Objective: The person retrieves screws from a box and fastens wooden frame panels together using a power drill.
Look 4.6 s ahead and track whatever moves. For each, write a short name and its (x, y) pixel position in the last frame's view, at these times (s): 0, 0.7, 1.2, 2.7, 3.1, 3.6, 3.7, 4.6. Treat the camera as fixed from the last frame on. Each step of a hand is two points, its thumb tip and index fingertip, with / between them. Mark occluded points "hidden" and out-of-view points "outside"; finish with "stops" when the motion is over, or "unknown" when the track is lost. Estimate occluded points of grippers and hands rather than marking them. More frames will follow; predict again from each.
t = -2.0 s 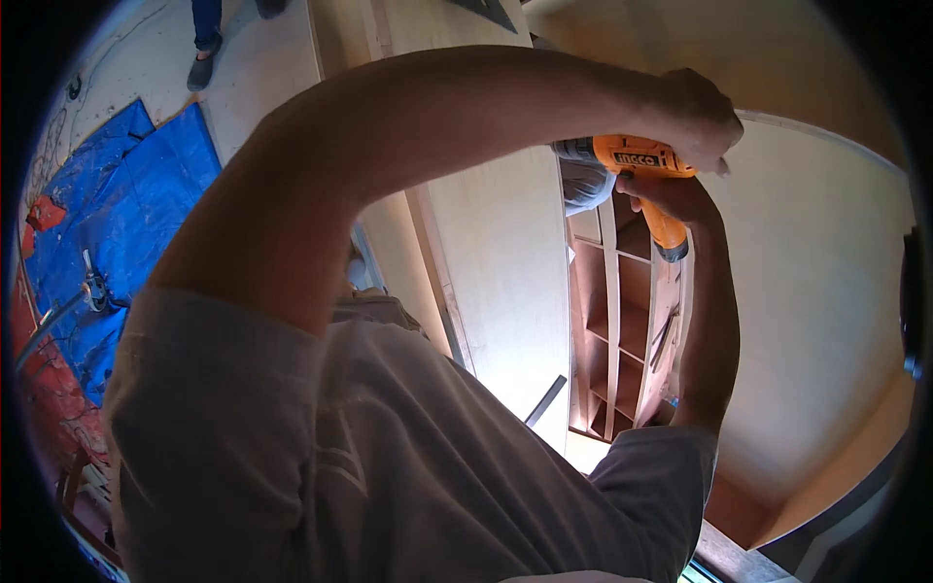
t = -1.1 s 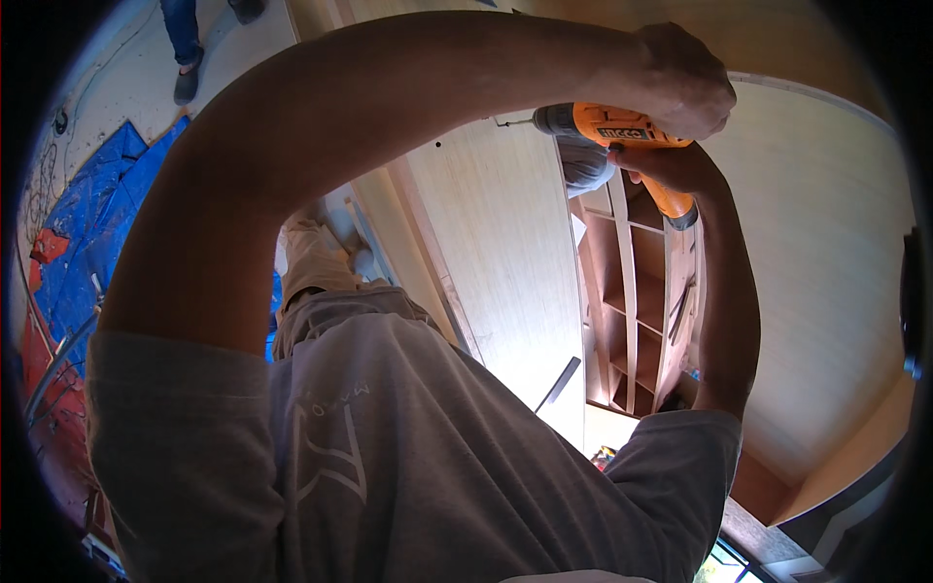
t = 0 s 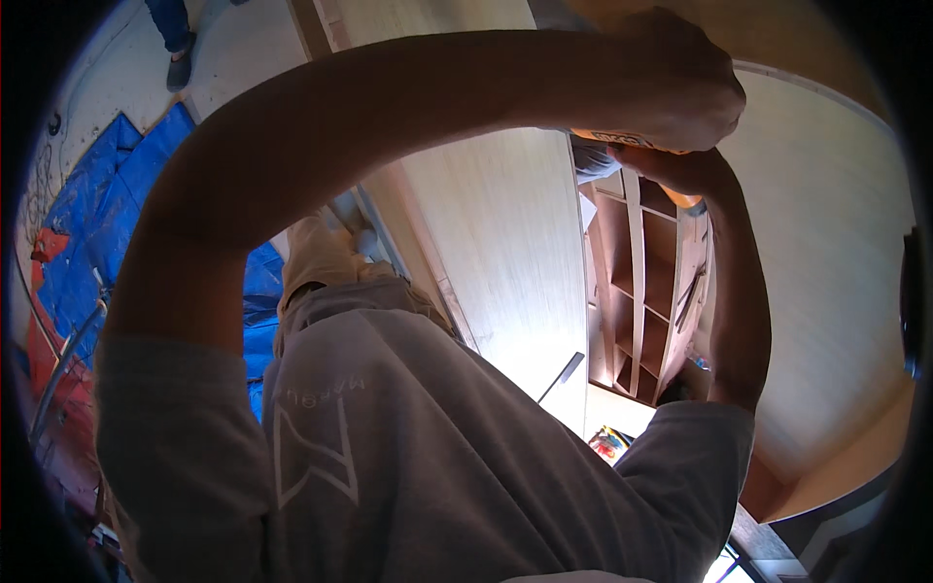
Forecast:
orange cordless drill: (634, 141) (650, 162) (527, 360) (428, 382) (377, 414) (389, 440) (392, 443) (496, 388)
left hand: (684, 114)/(669, 101) (493, 43)/(483, 84) (418, 233)/(419, 241) (317, 268)/(321, 268) (299, 296)/(304, 300) (365, 317)/(367, 322) (364, 319)/(365, 323) (418, 203)/(418, 206)
right hand: (610, 153)/(625, 136) (629, 201)/(637, 159) (497, 372)/(505, 350) (414, 405)/(419, 384) (369, 430)/(373, 406) (366, 436)/(372, 415) (371, 436)/(376, 415) (468, 392)/(474, 375)

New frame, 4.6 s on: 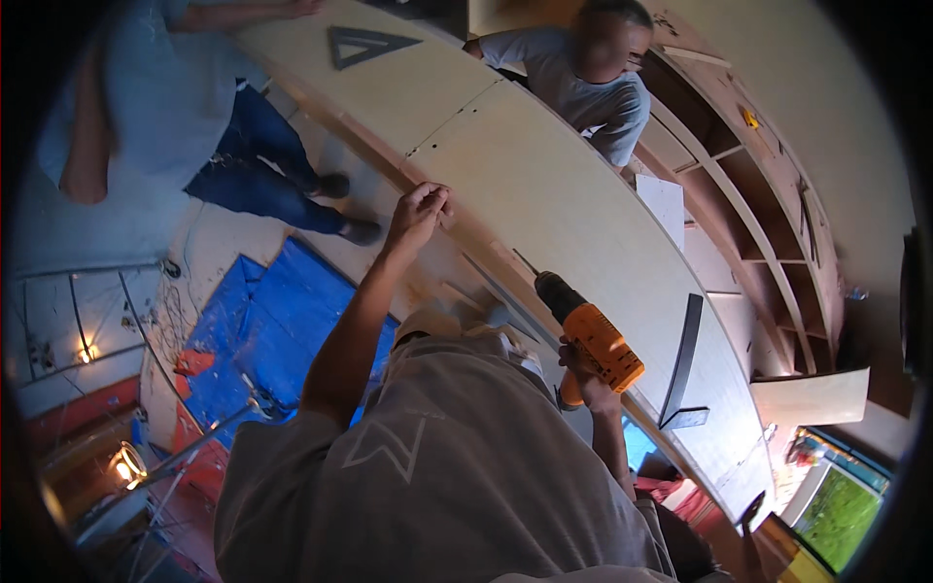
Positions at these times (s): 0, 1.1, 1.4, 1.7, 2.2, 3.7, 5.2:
orange cordless drill: (596, 343) (565, 477) (602, 435) (588, 413) (569, 397) (578, 296) (622, 322)
left hand: (445, 192)/(451, 197) (575, 308)/(573, 315) (539, 343)/(538, 356) (467, 372)/(472, 379) (436, 367)/(444, 372) (419, 345)/(429, 337) (452, 270)/(461, 268)
right hand: (566, 354)/(569, 336) (547, 454)/(564, 445) (579, 446)/(589, 429) (573, 434)/(575, 420) (564, 408)/(570, 363) (601, 309)/(584, 241) (592, 351)/(584, 322)

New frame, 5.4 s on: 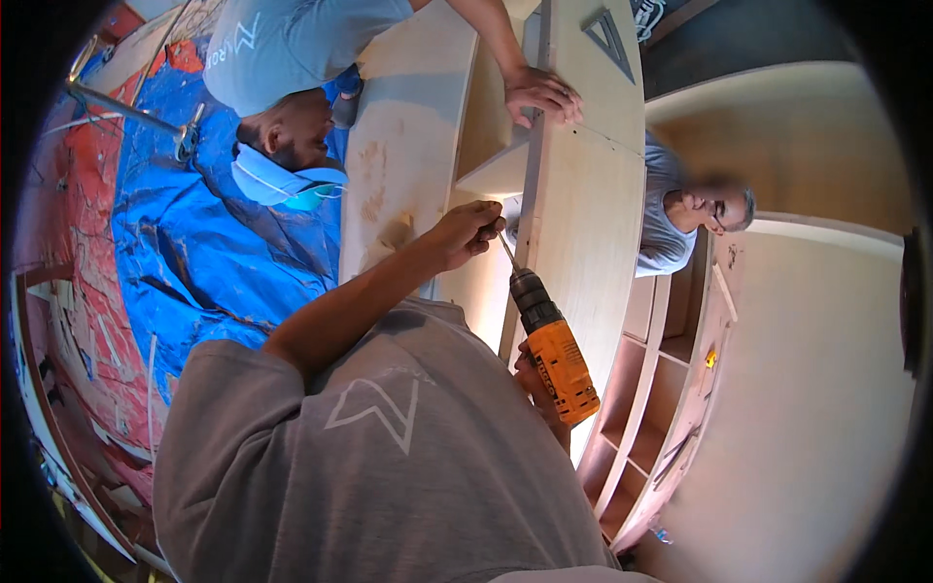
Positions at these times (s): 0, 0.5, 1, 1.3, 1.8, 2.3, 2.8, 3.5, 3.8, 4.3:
orange cordless drill: (560, 367) (553, 360) (551, 360) (540, 354) (518, 332) (396, 242) (310, 177) (398, 134) (413, 134) (418, 140)
small black screw: hidden hidden hidden hidden hidden hidden hidden (557, 169) (568, 174) (586, 190)
left hand: (498, 208)/(501, 214) (501, 198)/(505, 206) (499, 197)/(505, 206) (507, 193)/(511, 203) (500, 169)/(501, 176) (462, 152)/(463, 152) (438, 143)/(435, 142) (520, 140)/(521, 151) (524, 142)/(522, 150) (546, 152)/(544, 162)
right hand: (520, 366)/(530, 340) (520, 361)/(531, 332) (519, 354)/(534, 323) (516, 345)/(531, 313) (500, 317)/(523, 289) (393, 226)/(440, 221) (320, 176)/(355, 183) (411, 138)/(432, 151) (422, 138)/(441, 147) (428, 140)/(446, 149)

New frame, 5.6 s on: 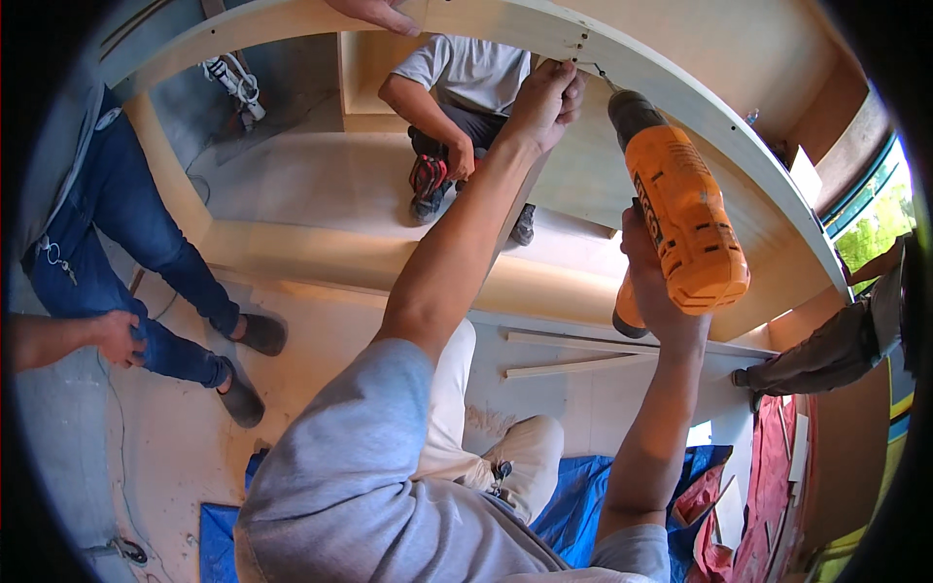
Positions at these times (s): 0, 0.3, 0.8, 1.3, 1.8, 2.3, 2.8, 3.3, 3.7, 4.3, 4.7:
orange cordless drill: (681, 211) (687, 204) (681, 192) (677, 189) (672, 180) (648, 180) (626, 352) (624, 338) (616, 330) (608, 234) (627, 208)
left hand: (572, 64)/(573, 75) (574, 64)/(575, 74) (575, 64)/(570, 75) (574, 65)/(574, 74) (576, 64)/(576, 76) (568, 69)/(564, 77) (550, 119)/(568, 128) (584, 114)/(592, 126) (569, 109)/(582, 121) (588, 49)/(626, 68) (592, 40)/(625, 59)
right hand: (632, 223)/(642, 224) (629, 219)/(643, 211) (624, 209)/(637, 202) (621, 208)/(636, 198) (624, 200)/(639, 185) (618, 201)/(662, 123) (605, 341)/(654, 280) (607, 321)/(649, 263) (598, 314)/(645, 254) (600, 251)/(654, 162) (612, 219)/(671, 136)

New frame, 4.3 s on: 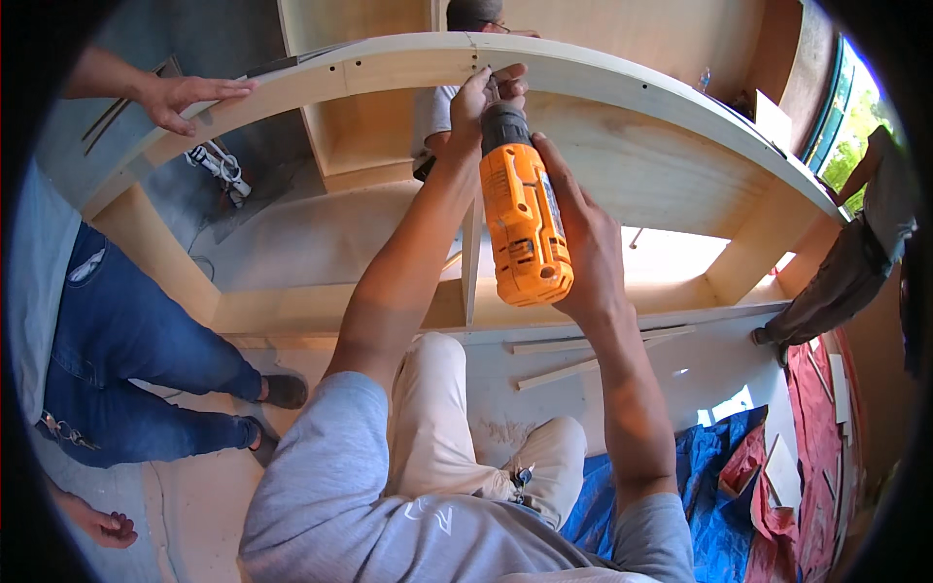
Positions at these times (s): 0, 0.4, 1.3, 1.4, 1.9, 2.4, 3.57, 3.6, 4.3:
orange cordless drill: (523, 219) (531, 191) (565, 160) (594, 127) (628, 89) (612, 100) (605, 92) stops
small black screw: (488, 70) (496, 65) (493, 63) (499, 59) (508, 53) (510, 53) (488, 58) stops
left hand: (488, 65)/(525, 71) (493, 56)/(526, 62) (480, 68)/(515, 79) (457, 85)/(492, 104) (496, 61)/(499, 67) (506, 59)/(501, 48) (471, 63)/(479, 76) (471, 65)/(482, 74) (476, 64)/(476, 87)
right hand: (524, 236)/(543, 143) (525, 205)/(549, 115) (534, 192)/(559, 106) (557, 168)/(572, 123) (589, 135)/(593, 125) (580, 144)/(584, 133) (572, 136)/(581, 130) (572, 137)/(581, 129) (566, 138)/(576, 124)

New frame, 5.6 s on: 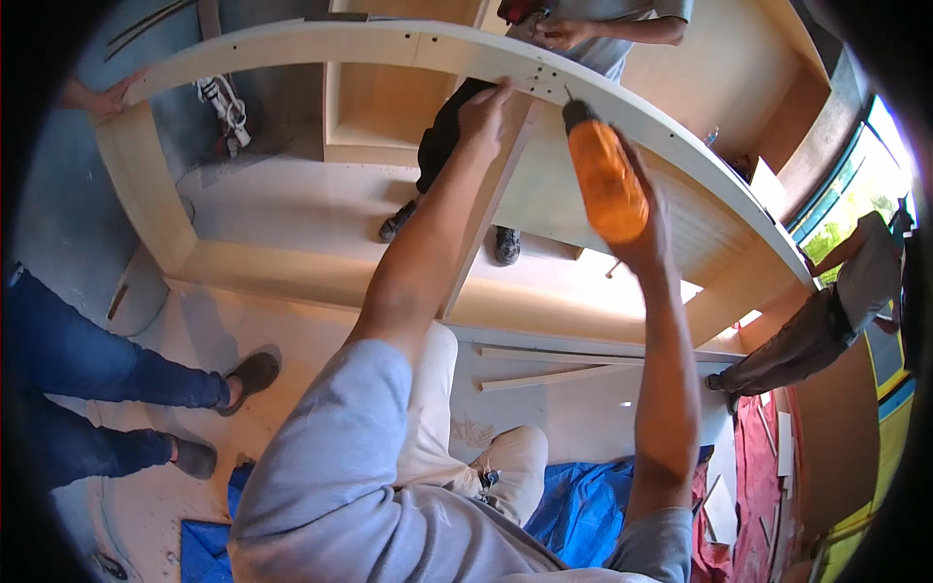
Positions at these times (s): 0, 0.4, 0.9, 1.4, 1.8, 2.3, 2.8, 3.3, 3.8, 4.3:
orange cordless drill: (605, 178) (577, 395) (531, 426) (521, 437) (519, 434) (520, 436) (522, 436) (518, 429) (520, 433) (525, 434)
left hand: (511, 81)/(504, 98) (407, 271)/(412, 267) (369, 269)/(374, 262) (492, 302)/(500, 292) (459, 263)/(463, 256) (452, 262)/(453, 255) (477, 269)/(479, 274) (471, 284)/(471, 289) (492, 178)/(461, 165) (496, 155)/(477, 155)
right hand: (589, 193)/(615, 129) (547, 406)/(554, 386) (510, 431)/(506, 423) (503, 433)/(498, 428) stops

